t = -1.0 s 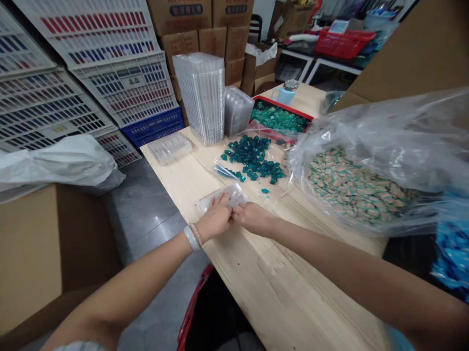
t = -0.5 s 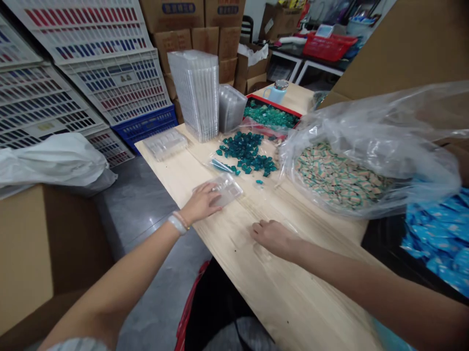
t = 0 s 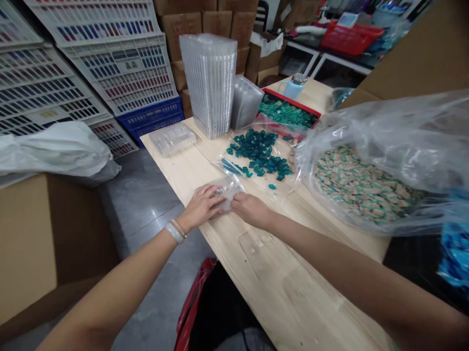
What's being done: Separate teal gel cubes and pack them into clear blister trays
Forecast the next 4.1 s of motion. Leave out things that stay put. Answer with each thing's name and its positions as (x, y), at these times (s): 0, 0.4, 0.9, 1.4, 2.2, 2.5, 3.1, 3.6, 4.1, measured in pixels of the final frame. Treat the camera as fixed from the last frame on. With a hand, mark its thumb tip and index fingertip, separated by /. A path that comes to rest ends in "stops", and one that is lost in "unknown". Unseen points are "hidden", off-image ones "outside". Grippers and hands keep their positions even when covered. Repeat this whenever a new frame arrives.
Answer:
stack of clear blister trays: (221, 193) (220, 194) (214, 196) (196, 184) (201, 187) (201, 185) (199, 186) (190, 179) (190, 179)
clear blister tray: (265, 250) (265, 250) (265, 250) (279, 262) hidden hidden hidden hidden hidden
clear blister tray: hidden hidden hidden hidden (251, 238) (251, 238) (251, 238) (265, 243) (322, 299)
left hand: (224, 211)/(227, 199) (222, 209)/(227, 198) (204, 188)/(203, 171) (211, 202)/(202, 175) (205, 198)/(210, 186) (207, 199)/(208, 188) (207, 200)/(206, 197) (214, 202)/(214, 204) (266, 257)/(272, 231)
right hand: (234, 210)/(235, 211) (232, 204)/(233, 207) (238, 208)/(234, 207) (274, 242)/(267, 243) (224, 207)/(218, 205) (219, 203)/(212, 200) (219, 205)/(211, 201) (242, 212)/(241, 198) (304, 312)/(310, 287)

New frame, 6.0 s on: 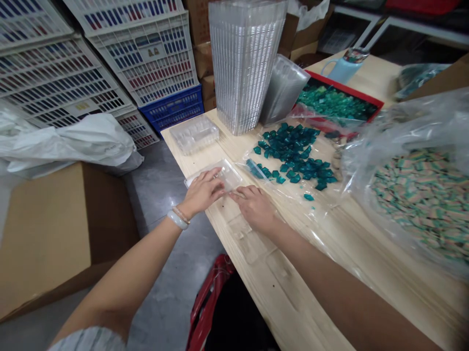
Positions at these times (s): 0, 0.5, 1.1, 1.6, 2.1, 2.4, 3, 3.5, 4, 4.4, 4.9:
clear blister tray: hidden (221, 181) (263, 159) hidden hidden hidden hidden hidden hidden hidden hidden
teal gel cube: hidden hidden hidden hidden hidden hidden hidden (377, 212) (414, 290) (402, 245) (369, 228)
left hand: (224, 193)/(223, 189) (224, 192)/(222, 191) (221, 223)/(225, 203) (303, 340)/(322, 300) (303, 153)/(298, 141) (302, 153)/(299, 148) (306, 138)/(307, 142) (383, 207)/(365, 209) (437, 308)/(402, 300) (403, 239)/(392, 250) (375, 240)/(379, 235)
right hand: (240, 203)/(230, 195) (233, 188)/(232, 189) (274, 184)/(270, 183) unknown

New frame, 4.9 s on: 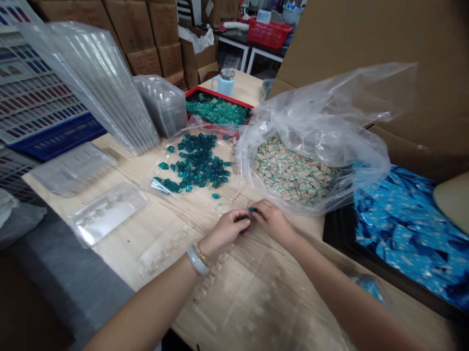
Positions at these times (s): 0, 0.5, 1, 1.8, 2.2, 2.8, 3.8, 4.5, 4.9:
teal gel cube: hidden hidden (228, 190) (240, 197) (273, 221) (269, 224) (211, 214) (229, 232) (270, 221)
left hand: (250, 220)/(253, 214) (220, 178)/(221, 168) (230, 186)/(227, 181) (238, 189)/(234, 189) (255, 208)/(261, 206) (268, 219)/(266, 224) (213, 210)/(211, 220) (235, 232)/(232, 241) (257, 229)/(260, 230)
right hand: (255, 214)/(249, 211) (250, 207)/(247, 197) (232, 189)/(232, 187) (237, 203)/(238, 206) (280, 221)/(277, 224) (275, 223)/(272, 230) (220, 206)/(216, 210) (239, 234)/(232, 228) (271, 229)/(265, 223)

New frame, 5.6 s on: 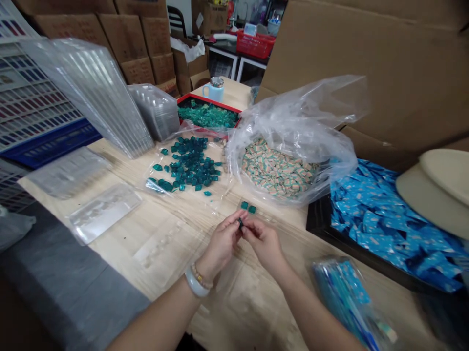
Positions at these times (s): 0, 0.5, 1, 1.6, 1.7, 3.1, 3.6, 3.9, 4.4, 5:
teal gel cube: (240, 223) (248, 235) (254, 235) (254, 237) (253, 238) (253, 238) (252, 241) (253, 244) (256, 238) (254, 248)
left hand: (242, 222)/(245, 213) (249, 234)/(247, 229) (257, 234)/(253, 232) (252, 237)/(252, 240) (252, 236)/(251, 240) (256, 236)/(255, 233) (254, 238)/(252, 237) (257, 241)/(255, 241) (254, 242)/(256, 242) (250, 250)/(253, 254)
right hand: (242, 228)/(240, 227) (250, 239)/(247, 240) (258, 239)/(253, 240) (258, 241)/(256, 248) (258, 242)/(255, 248) (258, 239)/(251, 243) (255, 243)/(252, 247) (256, 245)/(253, 249) (257, 244)/(256, 250) (259, 255)/(256, 260)

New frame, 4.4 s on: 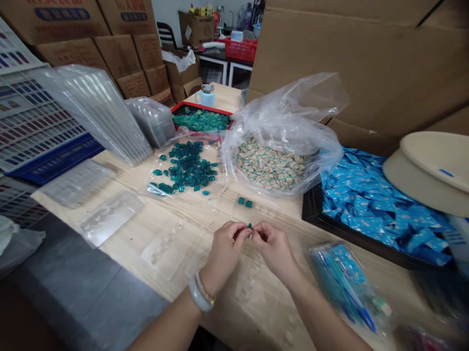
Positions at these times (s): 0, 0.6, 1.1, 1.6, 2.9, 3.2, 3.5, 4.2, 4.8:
teal gel cube: (250, 227) (249, 236) (245, 236) (249, 235) (256, 242) (252, 239) (260, 212) (256, 208) (255, 208)
left hand: (248, 230)/(251, 231) (244, 238)/(248, 242) (248, 237)/(244, 250) (244, 229)/(240, 241) (257, 238)/(258, 246) (252, 232)/(253, 243) (249, 212)/(254, 216) (240, 213)/(246, 210) (201, 171)/(201, 168)
right hand: (252, 233)/(251, 238) (253, 242)/(251, 247) (250, 241)/(253, 245) (260, 236)/(259, 238) (260, 240)/(259, 246) (258, 244)/(256, 236) (262, 216)/(259, 215) (255, 210)/(252, 205) (204, 165)/(203, 166)

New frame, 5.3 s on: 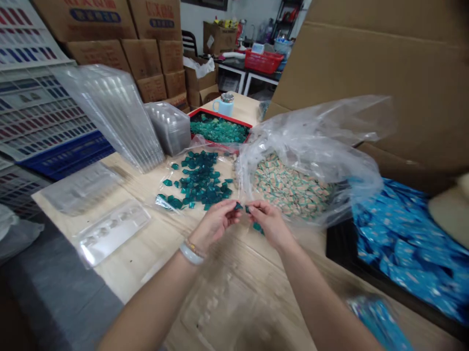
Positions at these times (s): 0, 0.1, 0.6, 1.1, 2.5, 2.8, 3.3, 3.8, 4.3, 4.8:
teal gel cube: (248, 209) (282, 228) (286, 241) (284, 248) (281, 245) stops
teal gel cube: (238, 206) (247, 221) hidden hidden (291, 251) stops
teal gel cube: hidden hidden hidden hidden hidden hidden (243, 238) (232, 272) (236, 277) (235, 290)
teal gel cube: hidden hidden hidden hidden hidden hidden (213, 253) (224, 294) (224, 294) (232, 299)
left hand: (236, 205)/(239, 203) (250, 221)/(251, 218) (279, 249)/(281, 247) (280, 248)/(285, 244) (208, 211)/(210, 208) (195, 209)/(195, 204) (210, 254)/(213, 246) (220, 297)/(230, 287) (220, 298)/(230, 287) (223, 300)/(231, 288)
right hand: (253, 206)/(252, 207) (280, 230)/(281, 226) (285, 246)/(280, 242) (290, 248)/(285, 238) (287, 237)/(287, 226) (208, 208)/(207, 208) (241, 233)/(239, 234) (236, 277)/(232, 272) (243, 279)/(237, 278) (238, 300)/(234, 290)

